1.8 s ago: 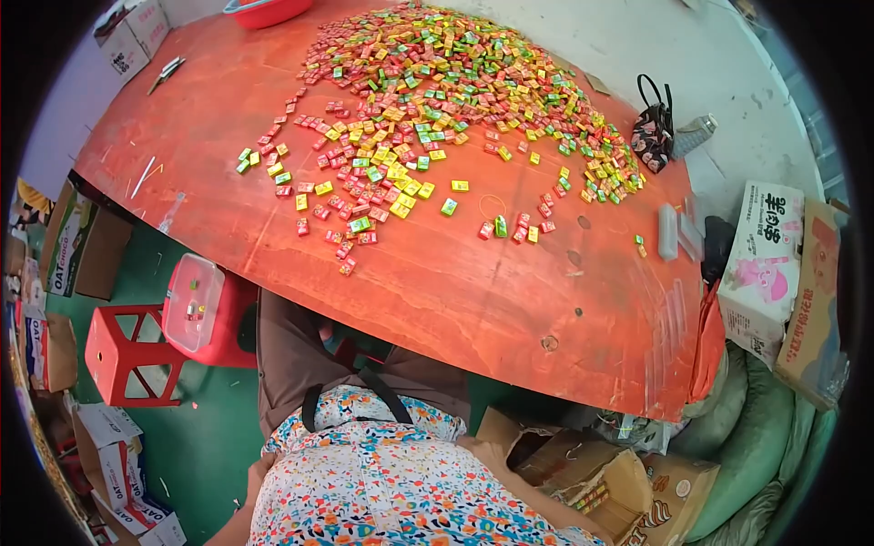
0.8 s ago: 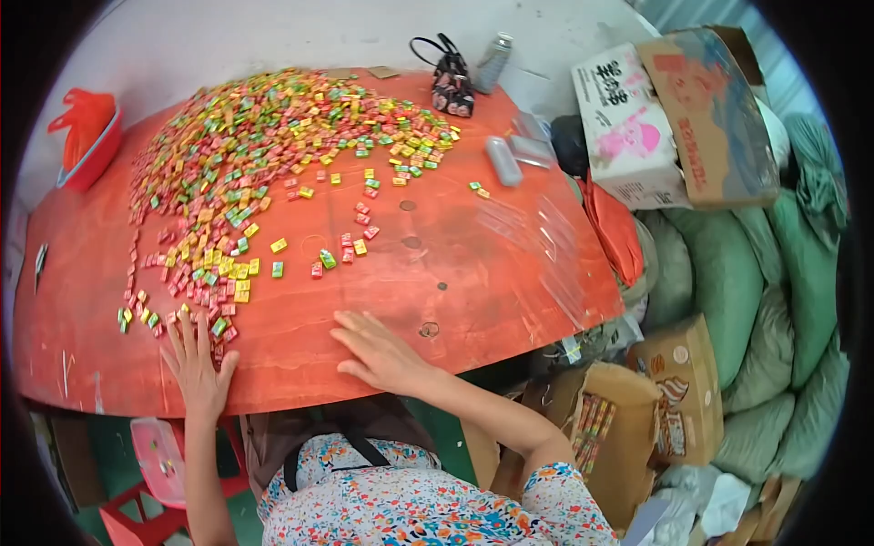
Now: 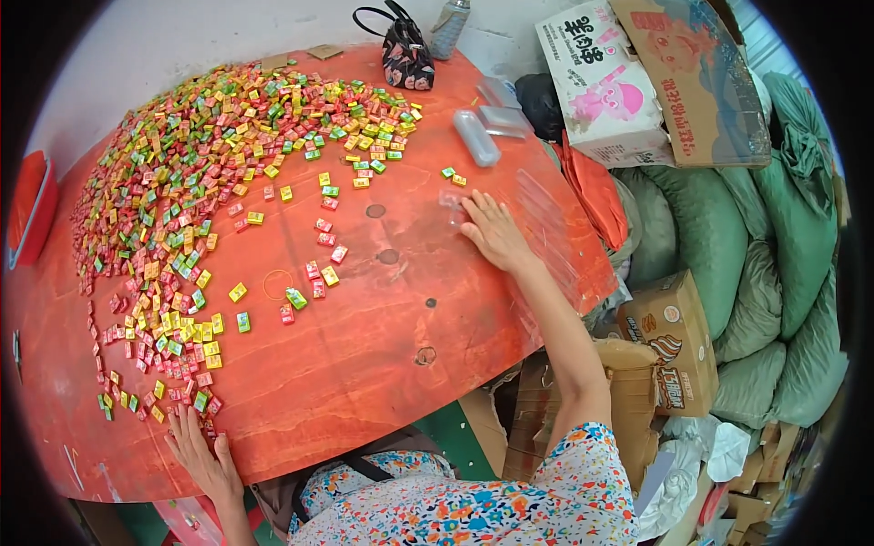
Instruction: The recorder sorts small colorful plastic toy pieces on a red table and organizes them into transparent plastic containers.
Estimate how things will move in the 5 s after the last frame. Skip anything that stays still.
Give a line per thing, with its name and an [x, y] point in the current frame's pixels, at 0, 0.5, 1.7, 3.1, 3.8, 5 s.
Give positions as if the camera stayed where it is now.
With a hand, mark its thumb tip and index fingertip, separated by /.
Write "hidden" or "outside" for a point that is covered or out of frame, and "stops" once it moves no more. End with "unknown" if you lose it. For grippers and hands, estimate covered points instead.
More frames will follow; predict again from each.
clear plastic tray: [421, 254] [375, 284] [337, 321] [354, 291] [335, 315] hidden
clear plastic tray: hidden [373, 305] [352, 348] [373, 326] [338, 344] hidden
clear plastic tray: hidden [378, 319] [341, 382] [349, 387] [341, 378] hidden
clear plastic tray: hidden [380, 337] [369, 407] [372, 414] [363, 408] hidden
green wrapped piece: [295, 298] [295, 298] [295, 298] [295, 298] [295, 298] [243, 433]

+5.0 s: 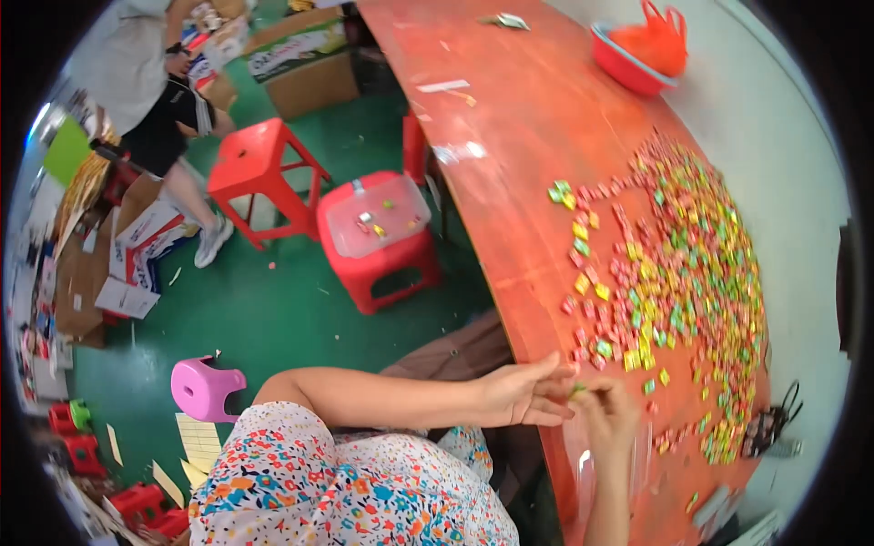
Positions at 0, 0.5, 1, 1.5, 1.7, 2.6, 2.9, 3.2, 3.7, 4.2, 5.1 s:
green wrapped piece: [578, 390] [457, 327] hidden hidden hidden hidden hidden hidden hidden hidden hidden
thin rubber band: hidden [498, 339] [479, 399] hidden hidden hidden hidden hidden hidden hidden hidden
red wrapped piece: hidden hidden hidden hidden hidden hidden hidden hidden [573, 372] [569, 378] [562, 387]
yellow wrapped piece: hidden hidden hidden hidden hidden hidden hidden hidden [610, 396] [599, 399] [579, 404]
left hand: [553, 353]/[574, 376] [453, 301]/[469, 311] [404, 244]/[420, 239] [440, 325]/[461, 349] [404, 278]/[426, 291] [523, 309]/[538, 292] [590, 372]/[630, 320] [577, 380]/[612, 316] [551, 380]/[573, 360] [581, 386]/[588, 375] [555, 397]/[573, 376]
right hand: [579, 394]/[583, 387] [500, 356]/[505, 349] [484, 379]/[487, 362] [442, 375]/[439, 357] [434, 386]/[433, 368] [565, 399]/[572, 384] [630, 391]/[652, 368] [584, 378]/[602, 338] [604, 410]/[615, 393] [595, 407]/[608, 388] [597, 417]/[607, 398]

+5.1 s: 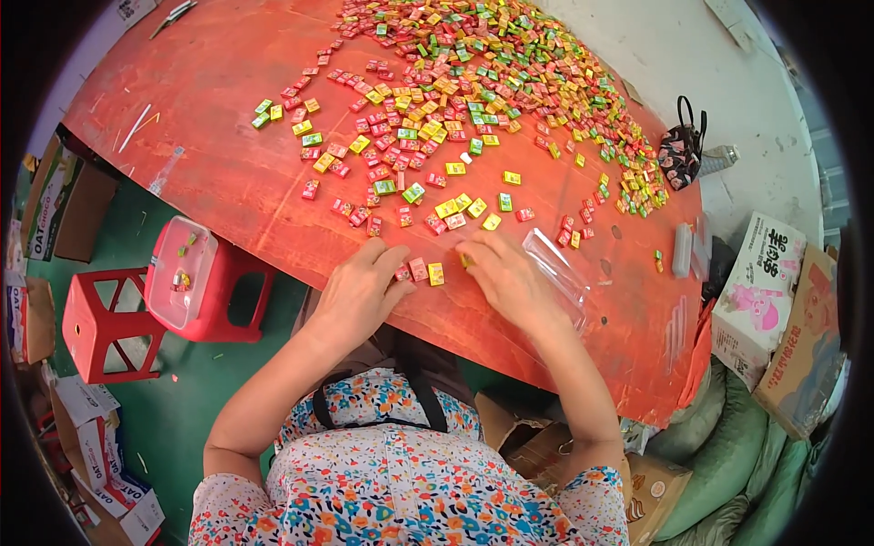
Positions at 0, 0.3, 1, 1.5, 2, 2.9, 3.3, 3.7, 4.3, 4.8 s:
pink wrapped piece: [418, 269] [417, 271] hidden hidden hidden hidden [400, 273] stops
yellow wrapped piece: [436, 273] [436, 273] [436, 273] [448, 271] [460, 268] [440, 268] [428, 269] [424, 270] [417, 272] [412, 274]
yellow wrapped piece: [466, 258] [448, 272] [475, 268] hidden hidden [453, 269] [441, 268] [435, 270] [426, 273] [427, 273]
red wrapped piece: hidden hidden hidden hidden [435, 269] [421, 271] [414, 271] [420, 271] [431, 272] [440, 272]
pink wrapped piece: hidden hidden hidden hidden [461, 222] [469, 238] [460, 265] [456, 266] stops
left hand: [405, 287]/[402, 254] [418, 297]/[414, 258] [421, 287]/[422, 260] [410, 283]/[409, 263] [430, 288]/[429, 255] [450, 284]/[445, 265] [401, 300]/[394, 245] [397, 306]/[388, 249] [424, 291]/[421, 256] [398, 298]/[392, 255]
right hand: [470, 267]/[460, 243] [457, 290]/[452, 253] [460, 246]/[464, 216] [436, 260]/[434, 232] [465, 285]/[461, 251] [470, 246]/[476, 228] [456, 281]/[462, 247] [422, 288]/[419, 255] [449, 285]/[446, 253] [445, 290]/[442, 253]

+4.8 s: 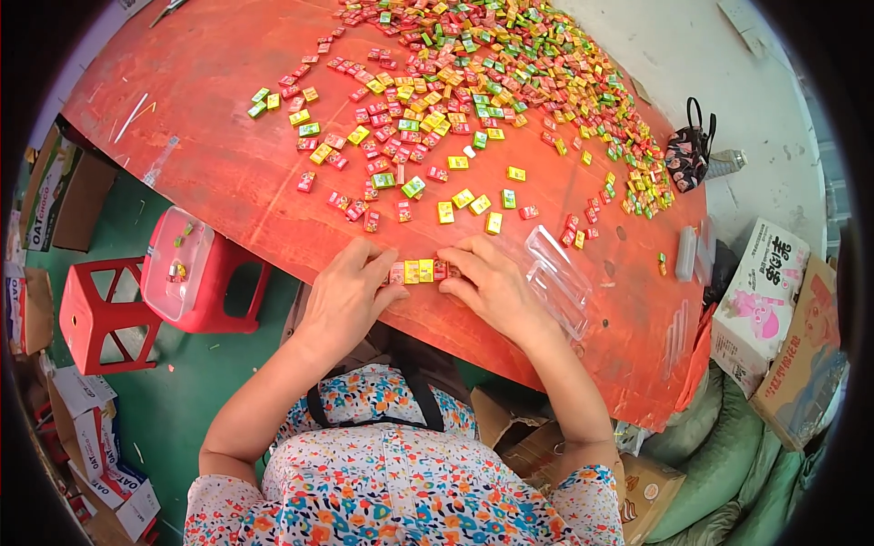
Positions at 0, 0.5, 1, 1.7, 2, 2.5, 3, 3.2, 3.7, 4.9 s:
red wrapped piece: hidden [382, 273] [382, 273] hidden hidden hidden hidden hidden [561, 245] [561, 245]
pink wrapped piece: [397, 273] [396, 272] [396, 272] [473, 260] [502, 256] [544, 250] [554, 251] [557, 251] [567, 251] hidden
yellow wrapped piece: [411, 272] [411, 271] [411, 271] [418, 272] [529, 262] [555, 258] [562, 259] [565, 259] [572, 260] [572, 260]
yellow wrapped piece: [426, 270] [426, 270] [426, 270] [438, 270] [551, 269] [580, 266] stops
red wrapped piece: [440, 270] [441, 269] [441, 269] [448, 271] [552, 275] [571, 275] [577, 275] [579, 275] [585, 276] hidden
pink wrapped piece: [452, 268] [455, 269] [455, 269] [517, 276] [540, 278] [576, 283] [582, 283] [584, 283] [591, 283] hidden
yellow wrapped piece: [493, 222] [495, 223] [496, 222] [544, 255] [562, 267] [587, 287] [590, 288] stops
green wrapped piece: [412, 187] [412, 187] [412, 187] [412, 187] [412, 187] [412, 187] [412, 187] [412, 187] [412, 187] [413, 254]
left hand: [396, 295]/[390, 251] [381, 298]/[379, 249] [389, 294]/[388, 250] [410, 287]/[411, 257] [507, 273]/[518, 249] [523, 275]/[544, 236] [523, 316]/[544, 244] [506, 307]/[511, 228] [383, 224]/[390, 184] [408, 278]/[400, 236]
right hand: [444, 288]/[443, 250] [487, 241]/[496, 204] [492, 242]/[495, 208] [453, 286]/[453, 256] [543, 288]/[553, 266] [566, 297]/[582, 274] [538, 308]/[563, 264] [552, 294]/[578, 251] [460, 230]/[461, 193] [430, 249]/[416, 223]

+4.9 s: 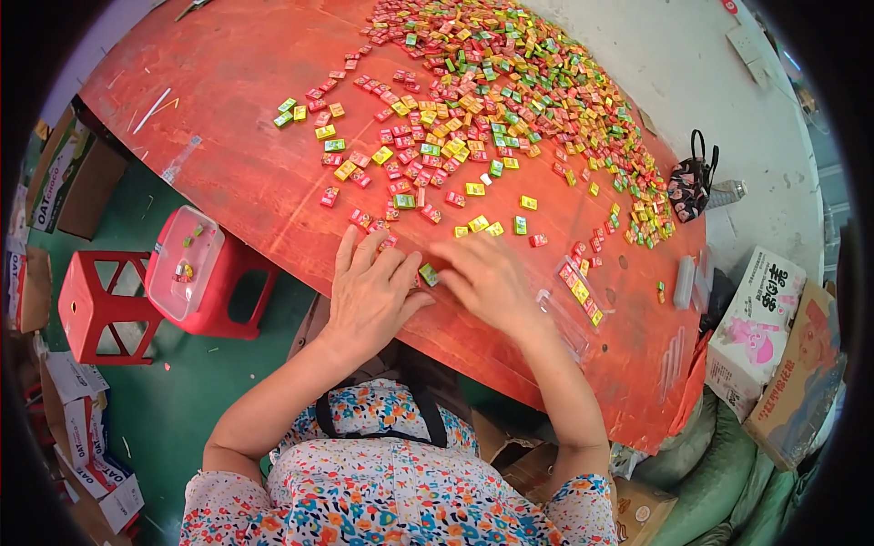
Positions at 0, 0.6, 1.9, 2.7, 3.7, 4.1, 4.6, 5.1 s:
green wrapped piece: [429, 274] [415, 274] hidden [402, 277] [402, 277] [402, 277] [395, 277] [443, 286]
pink wrapped piece: hidden [431, 276] hidden [416, 276] [416, 276] [416, 276] [409, 277] [455, 286]
pink wrapped piece: [432, 213] [432, 213] [445, 273] [431, 275] [431, 275] [431, 275] [424, 275] [468, 289]
yellow wrapped piece: [462, 236] [462, 236] [466, 257] [445, 277] [445, 277] [445, 277] [438, 277] [479, 296]
yellow wrapped piece: [478, 224] [478, 224] [478, 224] [468, 273] [454, 277] [451, 277] [451, 274] [477, 298]
red wrapped piece: [455, 199] [455, 199] [455, 199] [455, 199] [450, 198] [475, 227] [464, 275] hidden
left hand: [421, 296]/[416, 256] [400, 288]/[403, 255] [438, 285]/[431, 269] [381, 303]/[376, 260] [446, 293]/[443, 268] [391, 297]/[385, 250] [383, 304]/[375, 253] [432, 298]/[437, 270]
right hand: [444, 271]/[432, 245] [444, 280]/[444, 251] [468, 265]/[456, 240] [475, 281]/[470, 251] [465, 200]/[454, 179] [472, 238]/[467, 212] [465, 292]/[468, 250] [465, 311]/[473, 284]

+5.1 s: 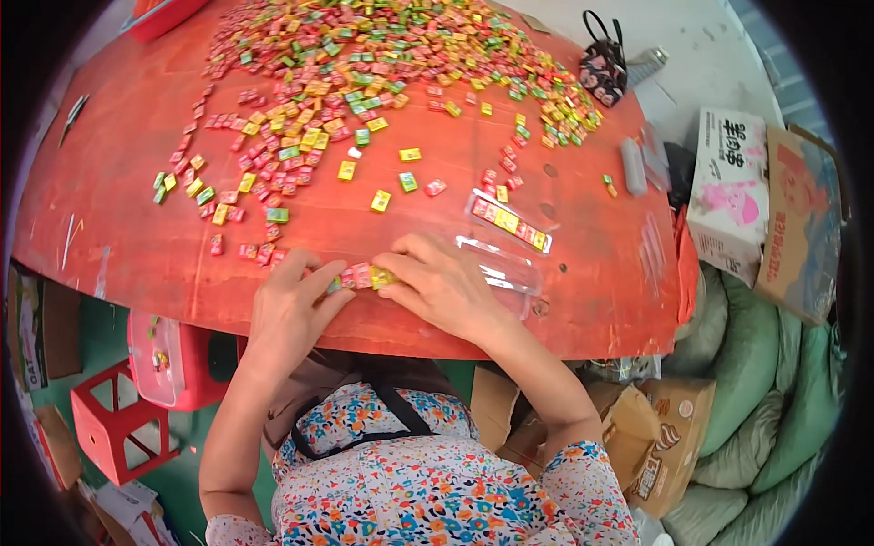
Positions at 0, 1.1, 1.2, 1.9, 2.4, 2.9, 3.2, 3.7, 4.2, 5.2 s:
green wrapped piece: [335, 284] hidden hidden [480, 263] stops
pink wrapped piece: [348, 278] hidden hidden [491, 267] stops
pink wrapped piece: [362, 276] hidden hidden [501, 270] stops
yellow wrapped piece: [378, 277] [513, 271] stops
yellow wrapped piece: [386, 277] hidden hidden hidden hidden hidden hidden hidden hidden [522, 280]
left hand: [345, 294]/[339, 266] [480, 333]/[490, 247] [479, 337]/[491, 251] [463, 326]/[464, 233] [465, 335]/[469, 253] [467, 335]/[469, 252] [463, 337]/[464, 234] [467, 337]/[459, 235] [475, 337]/[461, 237] [472, 341]/[468, 243]
right hand: [386, 293]/[381, 263] [491, 313]/[510, 259] [490, 316]/[510, 260] [494, 301]/[505, 251] [489, 276]/[494, 255] [487, 276]/[491, 256] [483, 272]/[485, 249] [473, 271]/[471, 253] [472, 275]/[477, 260] [476, 164]/[475, 147]

